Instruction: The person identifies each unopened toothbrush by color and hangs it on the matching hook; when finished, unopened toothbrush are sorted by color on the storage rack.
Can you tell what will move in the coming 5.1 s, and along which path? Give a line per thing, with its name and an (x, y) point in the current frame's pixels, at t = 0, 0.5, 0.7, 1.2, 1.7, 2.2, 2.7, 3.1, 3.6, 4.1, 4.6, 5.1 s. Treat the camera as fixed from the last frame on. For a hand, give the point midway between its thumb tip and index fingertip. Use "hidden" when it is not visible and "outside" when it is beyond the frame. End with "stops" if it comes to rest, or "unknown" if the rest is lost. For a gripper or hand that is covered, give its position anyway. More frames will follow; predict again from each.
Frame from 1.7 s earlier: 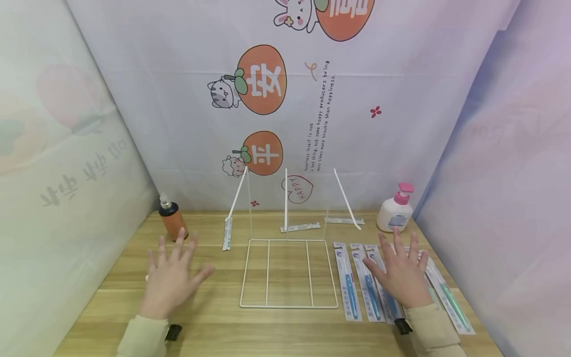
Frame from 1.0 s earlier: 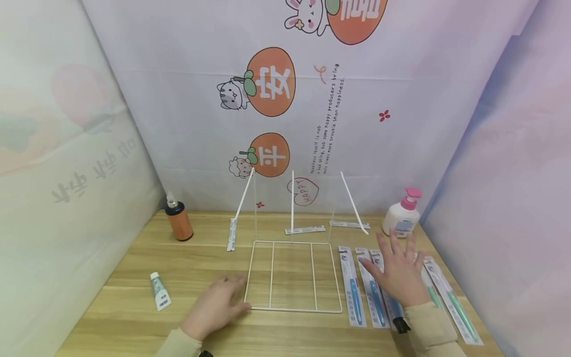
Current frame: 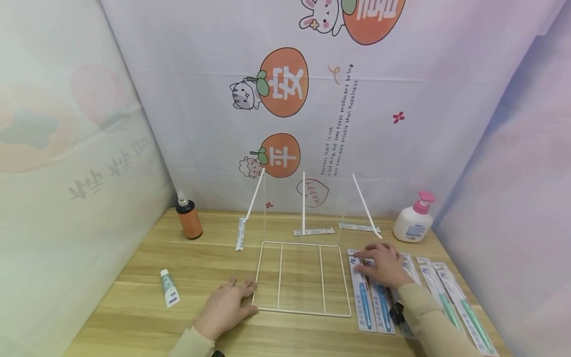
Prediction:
blue toothbrush in packaging: (361, 291) (361, 288) (360, 283) (353, 266) (319, 269) (305, 268) (307, 240) (304, 219) (304, 209) stops
right hand: (360, 260) (360, 257) (361, 251) (355, 242) (325, 255) (308, 255) (310, 226) (310, 204) (309, 193) stops

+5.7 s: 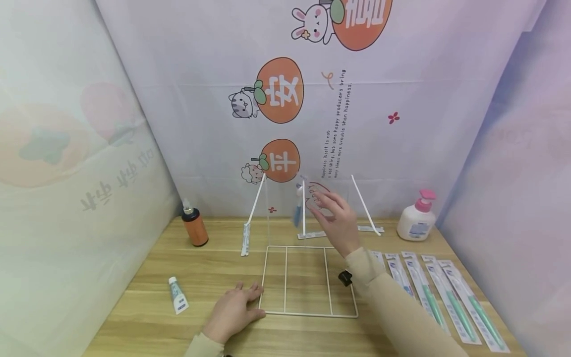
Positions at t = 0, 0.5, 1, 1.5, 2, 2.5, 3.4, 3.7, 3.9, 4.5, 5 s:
blue toothbrush in packaging: (377, 261) (377, 261) (377, 261) (377, 261) (385, 292) (385, 292) (365, 274) (353, 268) (347, 266) (328, 278) (312, 274)
right hand: (319, 203) (362, 226) (385, 255) (385, 265) (382, 266) (381, 263) (365, 241) (354, 238) (349, 237) (330, 252) (312, 251)

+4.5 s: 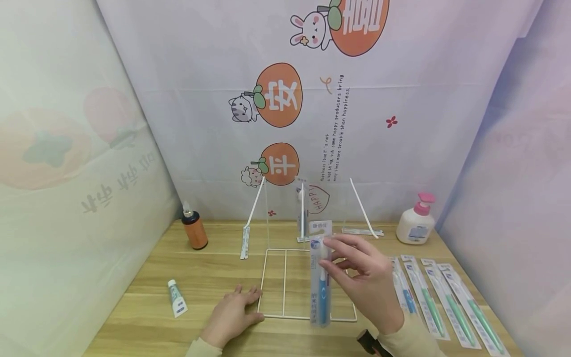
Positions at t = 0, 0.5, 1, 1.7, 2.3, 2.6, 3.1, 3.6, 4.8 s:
blue toothbrush in packaging: (321, 276) (307, 273) (304, 242) (303, 223) (303, 222) (303, 219) stops
right hand: (328, 254) (310, 253) (310, 226) (310, 206) (310, 206) (310, 206) (322, 210) (372, 227) (401, 270)

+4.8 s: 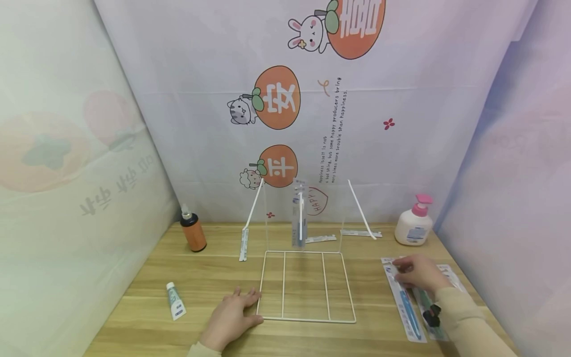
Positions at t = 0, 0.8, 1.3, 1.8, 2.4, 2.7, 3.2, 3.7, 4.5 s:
blue toothbrush in packaging: (403, 299) (402, 296) (392, 284) (355, 275) (322, 278) (314, 279) (306, 268) (302, 243) (302, 233)
right hand: (400, 271) (400, 263) (393, 249) (359, 244) (329, 255) (318, 261) (310, 251) (310, 227) (310, 221)

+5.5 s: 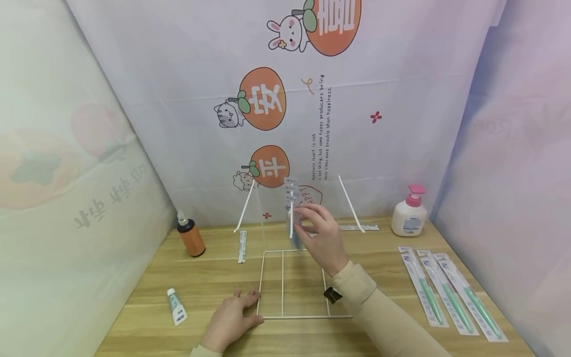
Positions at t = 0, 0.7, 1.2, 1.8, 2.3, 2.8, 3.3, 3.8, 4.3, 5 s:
green toothbrush in packaging: (423, 287) (423, 287) (423, 287) (423, 287) (423, 287) (415, 283) (414, 283) (408, 278) (374, 259) (328, 258)
right hand: (300, 219) (335, 220) (391, 222) (421, 250) (415, 256) (415, 259) (415, 257) (413, 251) (402, 236) (384, 254)

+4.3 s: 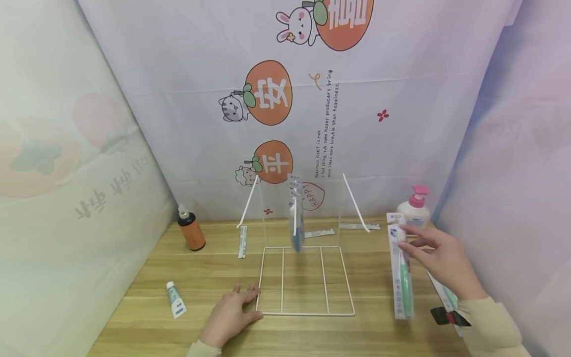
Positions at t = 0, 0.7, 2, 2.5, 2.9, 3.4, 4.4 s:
green toothbrush in packaging: (401, 267) (380, 277) (350, 233) (343, 213) (343, 210) stops
right hand: (406, 237) (390, 255) (359, 215) (352, 195) (351, 192) (350, 192) (355, 195)

